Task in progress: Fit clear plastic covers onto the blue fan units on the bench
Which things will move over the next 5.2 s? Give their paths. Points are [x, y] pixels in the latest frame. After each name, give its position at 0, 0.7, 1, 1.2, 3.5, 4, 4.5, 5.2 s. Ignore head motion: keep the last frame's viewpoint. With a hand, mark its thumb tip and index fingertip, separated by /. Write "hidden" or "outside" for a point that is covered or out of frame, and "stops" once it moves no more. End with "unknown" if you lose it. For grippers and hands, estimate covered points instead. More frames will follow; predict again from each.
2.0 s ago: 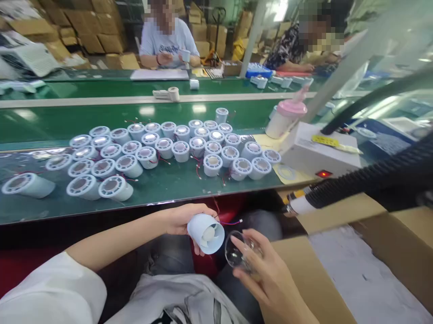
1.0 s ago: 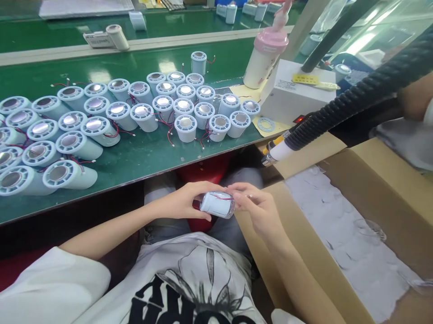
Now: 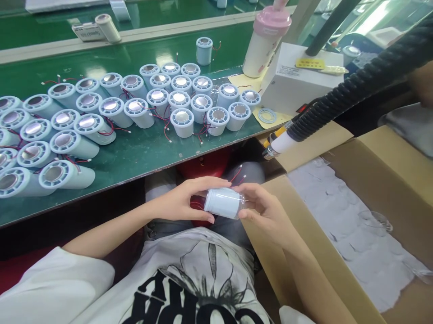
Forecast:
light blue fan unit: [222, 202] [221, 204] [222, 204] [223, 205] hidden [185, 37] stops
clear plastic cover: [226, 203] [225, 205] [226, 205] [227, 206] hidden [186, 41] stops
light blue fan unit: [183, 121] [183, 121] [183, 121] [183, 121] [183, 121] [181, 121] [175, 146] [201, 199]
clear plastic cover: hidden hidden hidden hidden hidden hidden [294, 192] [223, 185]
right hand: [235, 210]/[234, 192] [240, 189]/[234, 196] [238, 186]/[232, 199] [234, 182]/[221, 206] unknown

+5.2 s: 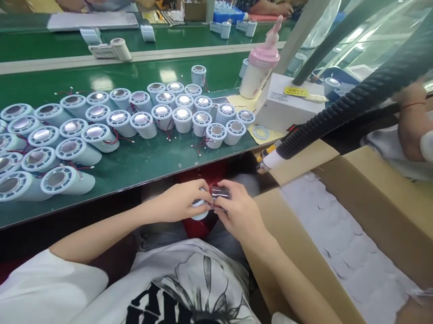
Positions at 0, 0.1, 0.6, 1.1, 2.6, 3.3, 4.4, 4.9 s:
light blue fan unit: [199, 209] [203, 202] [213, 207] [216, 211] [239, 181] [237, 192] [235, 199] [227, 206]
clear plastic cover: [220, 196] [222, 202] [217, 208] [220, 212] [246, 185] [244, 198] [240, 203] [233, 208]
left hand: [210, 205]/[213, 207] [212, 207]/[214, 197] [211, 225]/[223, 193] [211, 229]/[225, 192] [243, 172]/[237, 169] [237, 189]/[234, 176] [234, 202]/[233, 181] [217, 222]/[235, 191]
right hand: [220, 206]/[213, 205] [216, 211]/[216, 212] [231, 197]/[232, 211] [227, 228]/[227, 202] [243, 199]/[250, 186] [240, 213]/[248, 203] [238, 219]/[249, 210] [234, 226]/[241, 203]

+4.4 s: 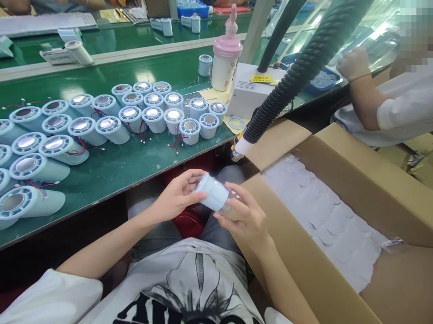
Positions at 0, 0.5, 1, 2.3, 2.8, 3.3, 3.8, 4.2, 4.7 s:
light blue fan unit: [212, 193] [206, 201] [205, 207] [205, 216] [205, 218] [205, 218] [203, 213] [205, 219] [205, 228]
clear plastic cover: [217, 195] [211, 202] [209, 208] [209, 217] [209, 219] [209, 219] [206, 213] [208, 220] [208, 228]
left hand: [209, 196]/[209, 176] [196, 219]/[210, 185] [196, 223]/[210, 188] [192, 240]/[211, 195] [191, 244]/[211, 199] [191, 240]/[212, 205] [196, 229]/[207, 195] [192, 240]/[209, 193] [189, 241]/[210, 196]
right hand: [219, 211]/[224, 201] [216, 219]/[218, 195] [214, 226]/[217, 200] [221, 208]/[217, 207] [221, 198]/[210, 214] [219, 196]/[206, 227] [217, 227]/[212, 215] [214, 236]/[212, 210] [221, 236]/[219, 216]

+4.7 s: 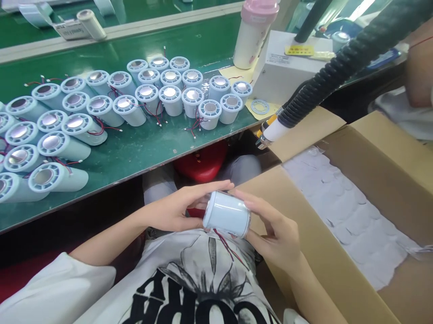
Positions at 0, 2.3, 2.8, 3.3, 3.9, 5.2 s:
light blue fan unit: [226, 214] [181, 27] stops
clear plastic cover: [229, 215] [182, 31] stops
light blue fan unit: [209, 113] [195, 117] [204, 144] [214, 176] [225, 178] [226, 190]
clear plastic cover: hidden hidden [239, 189] [239, 183] [229, 181] [231, 192]
left hand: [209, 226]/[234, 183] [193, 121]/[212, 115] unknown

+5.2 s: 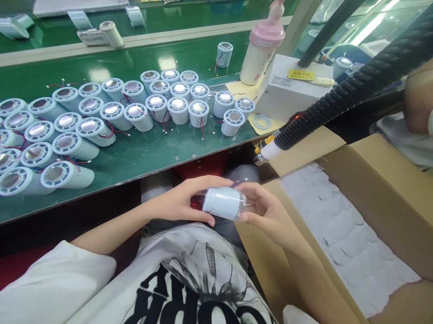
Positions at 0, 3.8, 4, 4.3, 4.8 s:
light blue fan unit: [198, 113] [198, 113] [198, 113] [194, 115] [198, 155]
clear plastic cover: hidden [173, 235] [187, 213] [230, 209] [240, 204]
left hand: [211, 226]/[232, 183] outside [134, 229]/[131, 241] [186, 121]/[198, 118] [201, 127]/[203, 142]
right hand: [237, 215]/[236, 192] [171, 232]/[175, 230] [194, 205]/[195, 205] [243, 208]/[234, 205] [241, 214]/[233, 203]

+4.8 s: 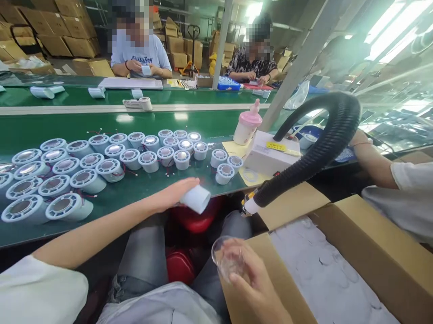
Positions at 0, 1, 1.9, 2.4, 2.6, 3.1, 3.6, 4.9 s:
light blue fan unit: [196, 198] [214, 253] [211, 254] [211, 256] [210, 258] [210, 263] [211, 265] [215, 266]
clear plastic cover: [229, 258] [217, 255] [215, 256] [214, 257] [213, 259] [213, 264] [213, 266] [215, 268]
left hand: [200, 179]/[201, 189] [210, 279]/[222, 238] [202, 280]/[216, 232] [202, 285]/[219, 234] [200, 290]/[218, 235] [197, 294]/[219, 243] unknown
right hand: [229, 271]/[222, 256] [232, 243]/[236, 260] [224, 276]/[224, 248] [222, 280]/[224, 248] [221, 281]/[223, 248] [224, 273]/[222, 249] [226, 251]/[220, 256] [221, 292]/[218, 249]

